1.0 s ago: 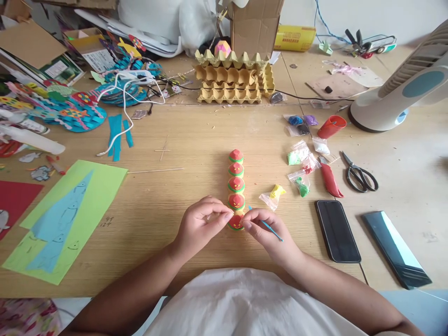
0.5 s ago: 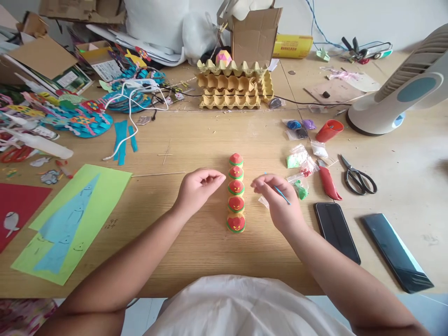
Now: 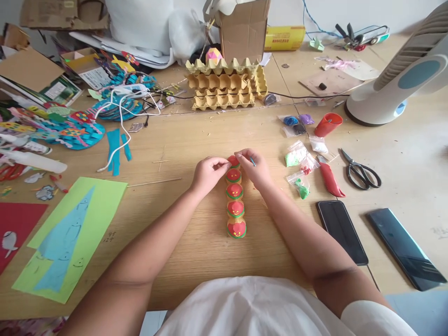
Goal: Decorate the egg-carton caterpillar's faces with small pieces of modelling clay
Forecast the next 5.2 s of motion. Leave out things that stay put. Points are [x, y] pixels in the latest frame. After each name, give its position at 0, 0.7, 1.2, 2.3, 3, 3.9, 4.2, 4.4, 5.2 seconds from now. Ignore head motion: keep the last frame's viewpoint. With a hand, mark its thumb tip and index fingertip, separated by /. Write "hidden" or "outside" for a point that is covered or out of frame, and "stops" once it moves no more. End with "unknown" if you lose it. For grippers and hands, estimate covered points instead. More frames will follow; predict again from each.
thin blue sculpting tool: [253, 161] [250, 163] [251, 164] [267, 221] [263, 225] [265, 222] [264, 225] [264, 225] [268, 224]
left hand: [229, 164]/[229, 166] [231, 162]/[229, 163] [230, 162]/[228, 162] [235, 220]/[242, 212] [238, 229]/[241, 228] [235, 227]/[239, 224] [234, 223]/[239, 225] [232, 224]/[237, 226] [233, 222]/[241, 216]
right hand: [237, 154]/[237, 159] [236, 156]/[235, 160] [236, 156]/[235, 160] [236, 218]/[233, 223] [238, 229]/[237, 234] [239, 224]/[240, 226] [240, 226]/[238, 227] [239, 224]/[235, 229] [240, 224]/[239, 222]

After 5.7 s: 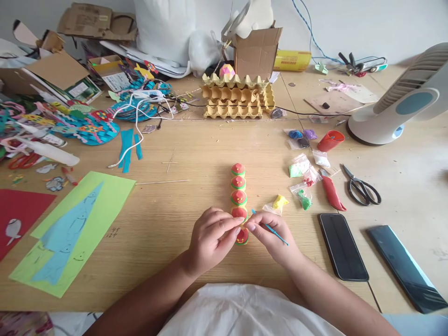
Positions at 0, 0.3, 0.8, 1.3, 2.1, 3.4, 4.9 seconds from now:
thin blue sculpting tool: [271, 229] [271, 231] [268, 237] [270, 228] [273, 228] [270, 232] [269, 232]
left hand: [236, 225]/[246, 220] [237, 227]/[247, 221] [243, 231]/[247, 231] [239, 227]/[246, 221] [237, 226]/[245, 221] [242, 228]/[244, 224] [241, 230]/[244, 229]
right hand: [247, 223]/[247, 233] [247, 222]/[246, 236] [244, 228]/[243, 243] [246, 224]/[245, 229] [248, 221]/[245, 229] [243, 227]/[240, 233] [243, 228]/[241, 235]

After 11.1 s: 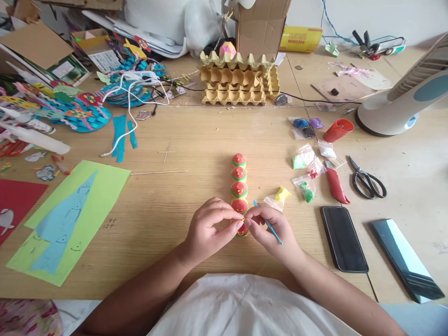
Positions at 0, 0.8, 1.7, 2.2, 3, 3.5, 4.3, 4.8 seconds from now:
thin blue sculpting tool: [269, 225] [279, 180] [258, 167] stops
left hand: [239, 221]/[244, 221] [232, 187]/[236, 184] [238, 158]/[240, 154] [238, 159]/[240, 154] [240, 161]/[240, 155] [241, 160]/[241, 155] [239, 163]/[240, 155] [238, 164]/[240, 155]
right hand: [245, 220]/[244, 224] [258, 174]/[258, 180] [244, 162]/[245, 165] stops

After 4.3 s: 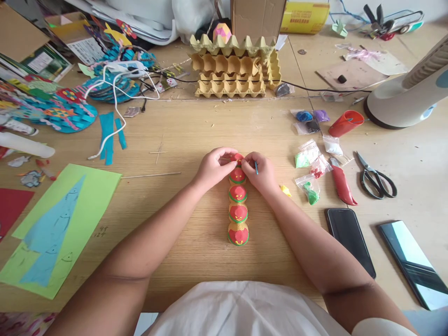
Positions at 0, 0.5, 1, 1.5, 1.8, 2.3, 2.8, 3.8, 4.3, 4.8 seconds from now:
thin blue sculpting tool: [256, 166] [256, 167] [256, 168] [259, 166] [260, 166] [284, 159] [268, 229] [271, 241] [271, 242] [276, 234]
left hand: [236, 163]/[237, 154] [236, 164]/[238, 154] [237, 164]/[238, 154] [239, 163]/[238, 153] [239, 163]/[239, 152] [217, 180]/[215, 171] [240, 231]/[245, 223] [239, 239]/[242, 242] [236, 237]/[243, 239] [232, 232]/[241, 235]
right hand: [243, 162]/[245, 167] [243, 162]/[245, 167] [242, 163]/[245, 167] [245, 162]/[247, 166] [245, 161]/[248, 166] [257, 149]/[259, 154] [242, 227]/[242, 233] [245, 242]/[242, 247] [241, 241]/[238, 244] [261, 227]/[259, 243]

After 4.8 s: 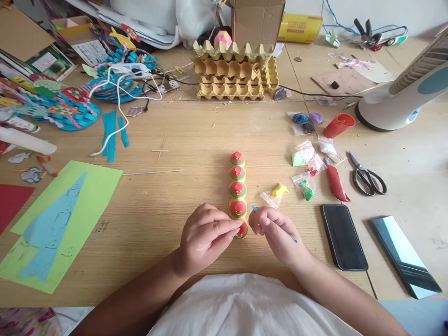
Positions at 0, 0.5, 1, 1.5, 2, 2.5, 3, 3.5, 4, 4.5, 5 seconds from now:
thin blue sculpting tool: [275, 225] [278, 224] [272, 226] [273, 227] [277, 227] [274, 225] [274, 235] [277, 231] [275, 227] [270, 233] [269, 233]
left hand: [234, 224]/[243, 225] [234, 224]/[244, 222] [234, 230]/[245, 227] [235, 235]/[253, 227] [230, 229]/[247, 218] [230, 228]/[247, 219] [234, 233]/[247, 227] [232, 230]/[247, 227] [232, 229]/[246, 225] [240, 230]/[245, 224] [239, 228]/[241, 231]
right hand: [261, 218]/[259, 234] [255, 224]/[253, 225] [247, 227]/[247, 230] [248, 231]/[251, 233] [252, 223]/[249, 228] [251, 227]/[250, 229] [247, 236]/[243, 239] [258, 225]/[250, 235] [252, 238]/[256, 236] [245, 227]/[238, 237] [243, 228]/[237, 241]

